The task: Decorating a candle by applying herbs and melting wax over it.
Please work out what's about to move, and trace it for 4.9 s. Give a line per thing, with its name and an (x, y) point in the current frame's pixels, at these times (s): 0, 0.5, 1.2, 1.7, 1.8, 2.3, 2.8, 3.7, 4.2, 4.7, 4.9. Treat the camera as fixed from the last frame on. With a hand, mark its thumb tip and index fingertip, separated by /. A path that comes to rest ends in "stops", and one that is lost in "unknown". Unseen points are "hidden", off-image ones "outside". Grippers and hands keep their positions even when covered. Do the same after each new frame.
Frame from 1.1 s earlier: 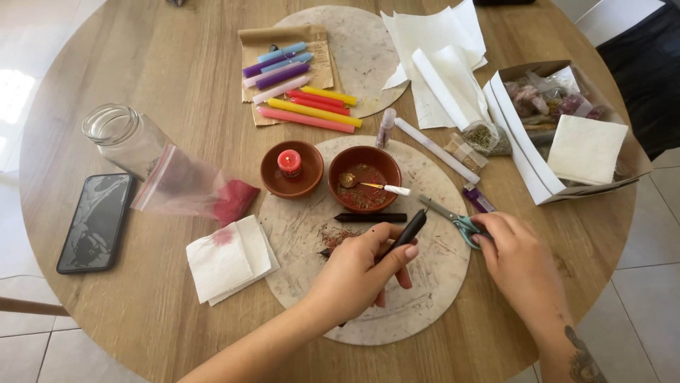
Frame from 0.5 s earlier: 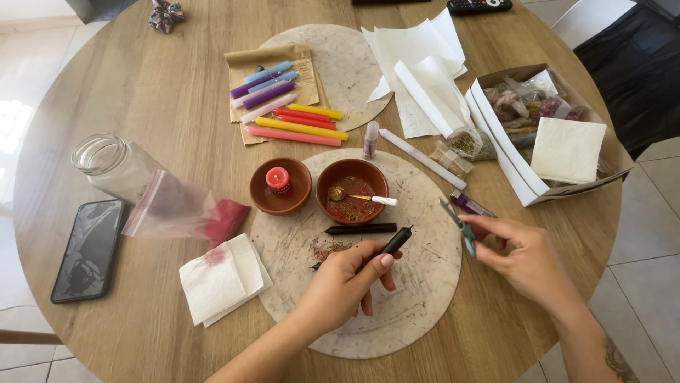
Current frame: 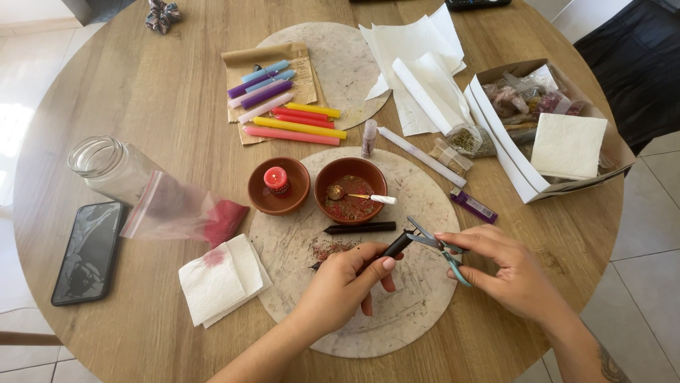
teal-handled scissors: (442, 248) (444, 250) (438, 227) stops
long plain black candle: (387, 253) (387, 256) (358, 247) (442, 256) (432, 255) (442, 282) stops
small gold spoon with white handle: (361, 196) (361, 196) (361, 196) (361, 196) (361, 196) (372, 179) (382, 198) (374, 220) (352, 240) stops
left hand: (390, 262)/(399, 263) (390, 261)/(402, 260) (360, 242)/(360, 218) (318, 276)/(309, 255) (314, 283)/(306, 261) (318, 274)/(309, 265) (317, 274)/(308, 264) (315, 268)/(308, 261) stops
right hand: (453, 269)/(438, 237) (457, 264)/(438, 239) (440, 254)/(430, 232) (450, 272)/(455, 251) (436, 272)/(443, 237) (382, 190)/(380, 178) (425, 190)/(385, 189) (382, 223)/(383, 215) (359, 244)/(354, 231) (368, 244)/(342, 235) (371, 245)/(344, 232)

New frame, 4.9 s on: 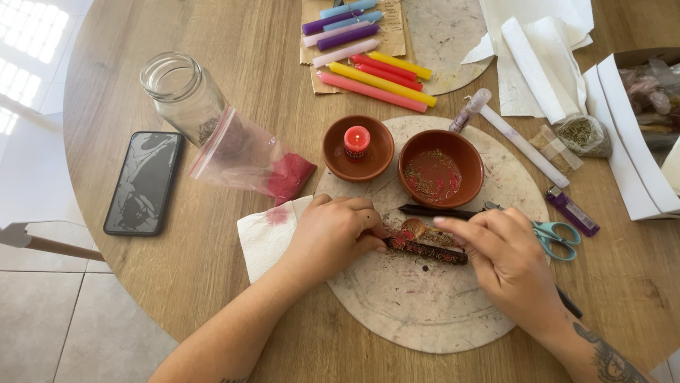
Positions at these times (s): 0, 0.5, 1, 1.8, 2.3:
small gold spoon with white handle: (439, 229) (445, 231) (460, 237) (471, 241) (479, 243)
right hand: (467, 238)/(441, 217) (474, 239)/(447, 220) (480, 245)/(467, 224) (491, 248)/(477, 229) (516, 254)/(488, 234)

